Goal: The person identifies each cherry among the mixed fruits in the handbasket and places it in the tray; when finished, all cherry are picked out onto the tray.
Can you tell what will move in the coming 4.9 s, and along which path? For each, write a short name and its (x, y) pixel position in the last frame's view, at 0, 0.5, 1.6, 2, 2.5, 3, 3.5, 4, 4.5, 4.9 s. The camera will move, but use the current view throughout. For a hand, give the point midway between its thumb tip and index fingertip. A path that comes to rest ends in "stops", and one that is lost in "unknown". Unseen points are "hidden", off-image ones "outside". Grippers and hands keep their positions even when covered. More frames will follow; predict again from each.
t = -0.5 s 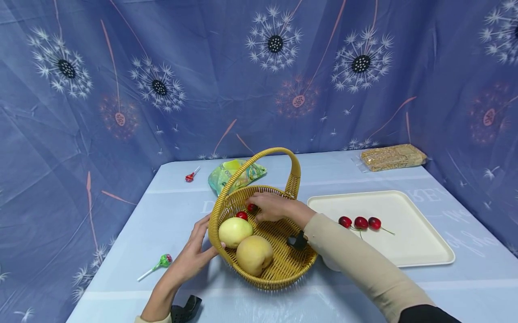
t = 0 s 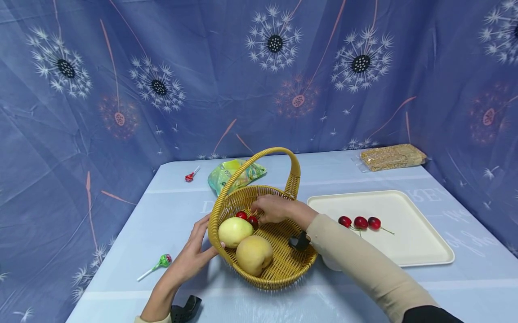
dark red cherry: (253, 220) (254, 218) (281, 207) (309, 206) (326, 207) (330, 211) (330, 214) (334, 214) hidden hidden
right hand: (254, 220) (251, 227) (278, 212) (308, 209) (328, 209) (331, 213) (333, 214) (336, 212) (322, 206) (297, 207)

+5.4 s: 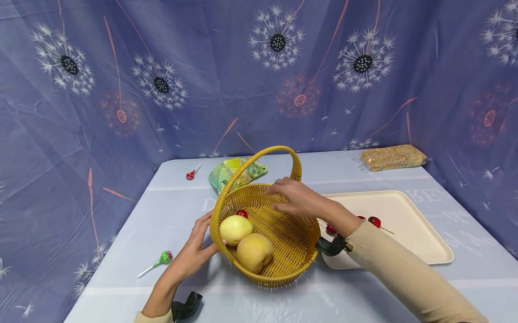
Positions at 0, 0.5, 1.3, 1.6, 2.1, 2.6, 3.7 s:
bright red cherry: (242, 214) (242, 214) (242, 214) (243, 215) (249, 213) (251, 208) (330, 197)
right hand: (267, 202) (251, 202) (241, 214) (241, 218) (245, 218) (248, 212) (330, 199)

